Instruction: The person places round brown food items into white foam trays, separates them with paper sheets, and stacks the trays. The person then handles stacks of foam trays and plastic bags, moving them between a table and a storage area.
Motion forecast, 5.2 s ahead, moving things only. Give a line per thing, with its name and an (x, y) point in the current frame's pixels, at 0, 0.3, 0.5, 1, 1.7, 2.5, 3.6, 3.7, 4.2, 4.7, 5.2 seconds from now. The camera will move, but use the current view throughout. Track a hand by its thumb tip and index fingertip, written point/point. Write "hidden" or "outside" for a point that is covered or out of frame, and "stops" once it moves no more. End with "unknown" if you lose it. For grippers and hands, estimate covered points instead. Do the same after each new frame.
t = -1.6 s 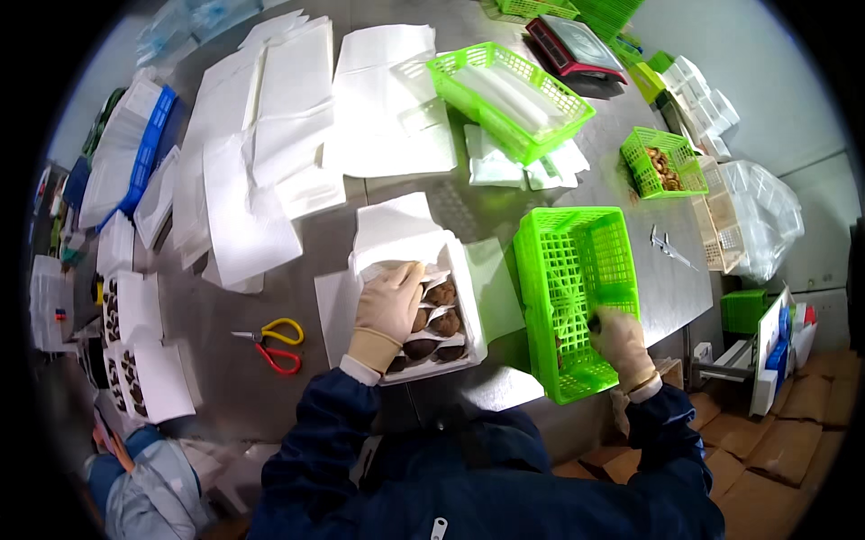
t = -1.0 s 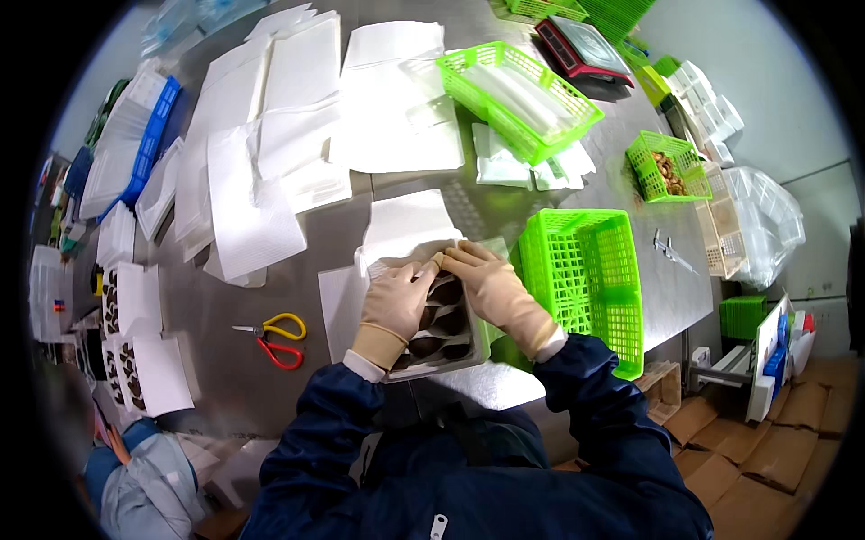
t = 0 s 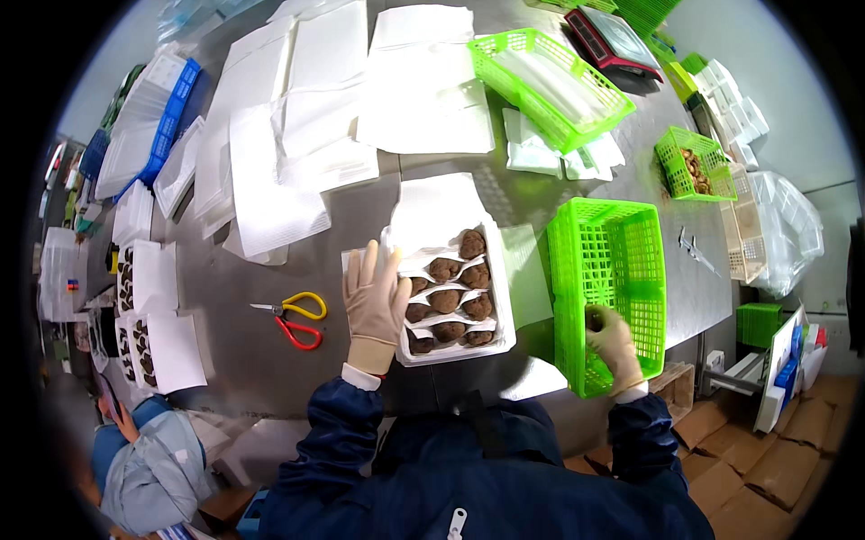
white paper divider strip: (438, 213) (438, 213) (438, 213) (433, 211) (429, 225) (431, 229) (439, 230) (439, 231) (431, 223) (425, 219) (440, 207)
round brown food item: (593, 320) (472, 261) (401, 254) stops
round brown food item: hidden hidden hidden hidden hidden hidden (602, 325) (609, 311) (442, 244) stops
left hand: (400, 283)/(395, 259) (407, 288)/(403, 268) (399, 287)/(395, 271) (390, 224)/(387, 222) (394, 230)/(396, 231) (432, 252)/(424, 251) (412, 253)/(413, 228) (413, 255)/(416, 232) (413, 255)/(420, 244) (402, 244)/(403, 221) (416, 224)/(413, 205)
right hand: (581, 327)/(593, 303) (468, 284)/(484, 243) (407, 270)/(414, 244) (481, 210)/(490, 203) (463, 208)/(459, 213) (439, 260)/(452, 248) (596, 339)/(599, 325) (596, 328)/(600, 312) (449, 247)/(445, 231) (439, 225)/(451, 212) (463, 216)/(463, 195)

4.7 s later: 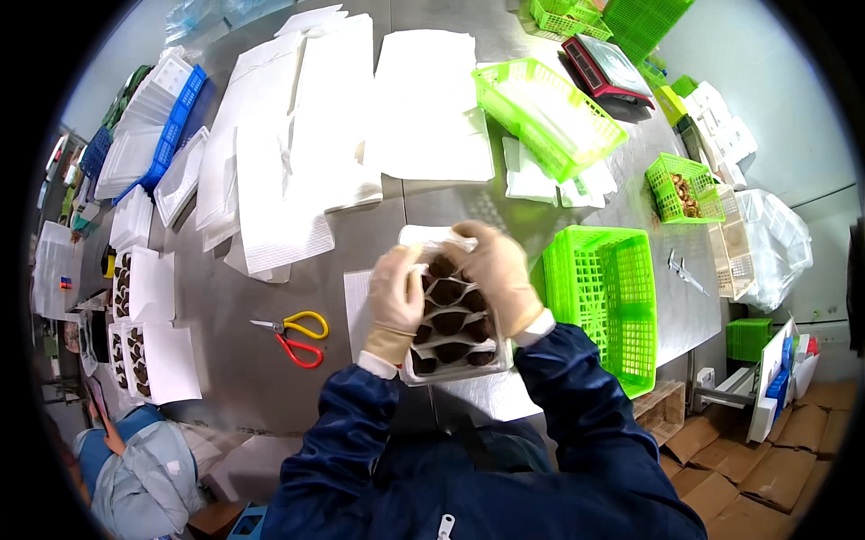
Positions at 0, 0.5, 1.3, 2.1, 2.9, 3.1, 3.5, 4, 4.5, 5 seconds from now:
white foam box: (451, 312) (451, 312) (451, 312) (451, 312) (451, 312) (451, 312) (451, 312) (451, 312) (459, 301) (340, 346)
left hand: (413, 264)/(415, 242) (426, 245)/(424, 226) (416, 248)/(398, 225) (431, 270)/(428, 243) (455, 328)/(451, 282) (449, 295)/(448, 259) (450, 278)/(449, 244) (358, 311)/(348, 290) (439, 352)/(424, 340) (344, 410)/(308, 380)
right hand: (449, 247)/(461, 235) (472, 240)/(473, 219) (469, 246)/(489, 220) (463, 279)/(461, 250) (484, 358)/(486, 326) (472, 311)/(484, 270) (459, 273)/(467, 257) (520, 305)/(525, 286) (501, 344)/(488, 330) (411, 383)/(398, 354)

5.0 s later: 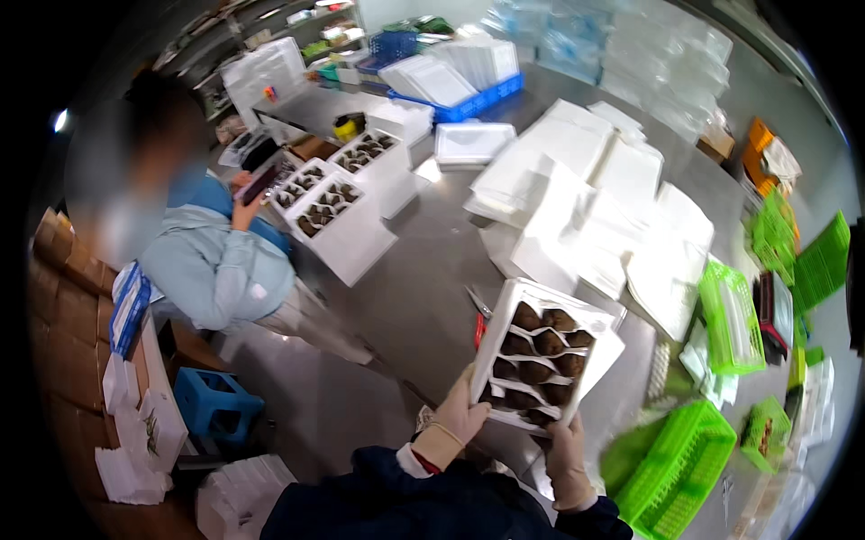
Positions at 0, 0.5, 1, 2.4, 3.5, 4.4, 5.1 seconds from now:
white foam box: (539, 362) (415, 258) (440, 192) hidden hidden hidden hidden
red and yellow scissors: (481, 319) (481, 319) hidden (488, 384) outside (672, 514) (675, 511)
large green plastic basket: (676, 472) (676, 472) (676, 472) (676, 472) (682, 495) (735, 504) (735, 504)
left hand: (487, 404)/(477, 363) (378, 277)/(377, 270) (366, 311)/(371, 303) (477, 365)/(489, 357) (628, 506)/(642, 496) (601, 404)/(601, 379) (655, 441)/(659, 425)
right hand: (550, 425)/(553, 400) (424, 303)/(428, 297) (444, 220)/(447, 222) (480, 409)/(493, 396) outside (660, 521)/(671, 517) (722, 420)/(735, 411)

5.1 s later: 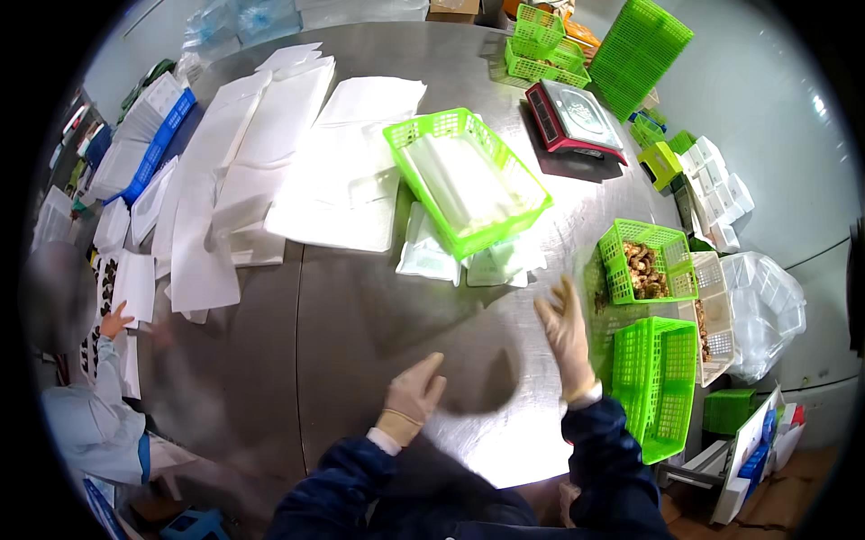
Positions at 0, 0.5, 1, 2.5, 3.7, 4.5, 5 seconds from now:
green basket with white paper sheets: (466, 181) (515, 182) (703, 380) (263, 205) stops
white ice packs with green print: (428, 252) (428, 252) (428, 252) (440, 233) (440, 150) (438, 156) (446, 236)
white ice packs with green print: (504, 265) (504, 265) (504, 265) (520, 238) (522, 238) (506, 211) (543, 275)
white foam tray with holes: hidden (451, 149) (451, 149) (451, 149) (451, 149) (450, 149) (460, 224)
left hand: (443, 381)/(438, 357) (405, 340)/(391, 320) (437, 326)/(430, 307) (439, 242)/(398, 237) (441, 144)/(422, 148) (434, 186)/(413, 175) (435, 280)/(411, 249)
right hand: (536, 302)/(560, 276) (588, 241)/(577, 238) (716, 451)/(712, 435) (550, 245)/(543, 239) (543, 258)/(532, 245) (526, 229)/(520, 218) (565, 296)/(556, 278)

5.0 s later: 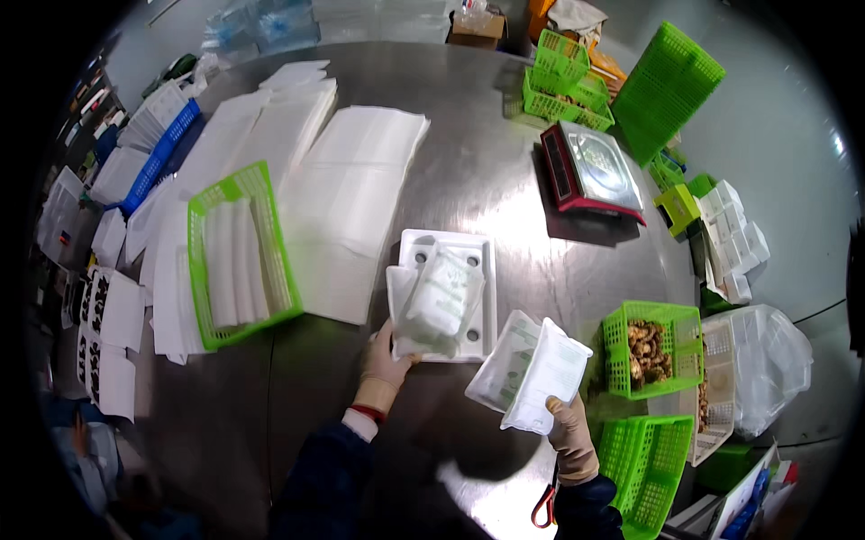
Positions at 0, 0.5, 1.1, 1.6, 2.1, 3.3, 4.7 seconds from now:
white ice packs with green print: (435, 302) (419, 362) (432, 409) (435, 426) (344, 513) outside outside
white ice packs with green print: (531, 371) (513, 379) (431, 337) (438, 358) (383, 492) (154, 535) hidden
white foam tray with holes: (449, 296) (436, 365) (436, 366) (434, 393) (360, 504) outside hidden
left hand: (416, 354)/(394, 318) (435, 402)/(401, 353) (455, 464)/(451, 460) (435, 448)/(419, 438) (348, 528)/(325, 522) outside outside
right hand: (551, 402)/(547, 369) (537, 397)/(532, 358) (461, 346)/(443, 310) (452, 328)/(467, 327) (407, 475)/(408, 454) (149, 527)/(157, 520) unknown

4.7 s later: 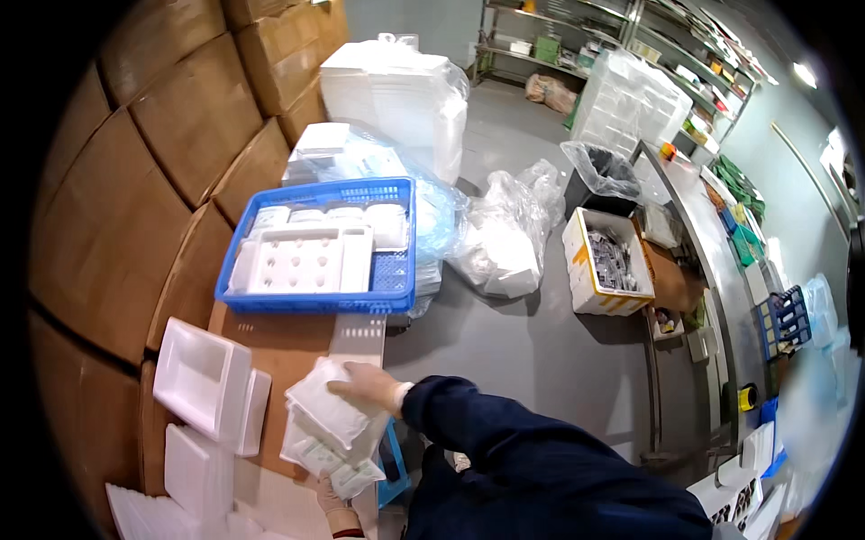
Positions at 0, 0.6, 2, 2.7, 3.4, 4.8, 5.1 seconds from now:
white ice packs with green print: (330, 402) (319, 319) hidden hidden hidden hidden hidden
white foam tray with holes: (331, 425) (346, 336) hidden hidden hidden hidden hidden
clear plastic bag of foam lids: (503, 243) (503, 243) (495, 244) (498, 249) (489, 249) (494, 279) (495, 275)
left hand: (319, 470)/(328, 460) (369, 312)/(357, 304) (483, 243)/(477, 250) (499, 246)/(489, 242) (470, 244)/(463, 237) (519, 280)/(521, 280) (518, 274)/(520, 272)
right hand: (332, 387)/(344, 373) (442, 252)/(407, 268) (513, 234)/(519, 229) (521, 265)/(515, 268) (510, 240)/(503, 243) (540, 275)/(526, 271) (548, 278)/(534, 277)

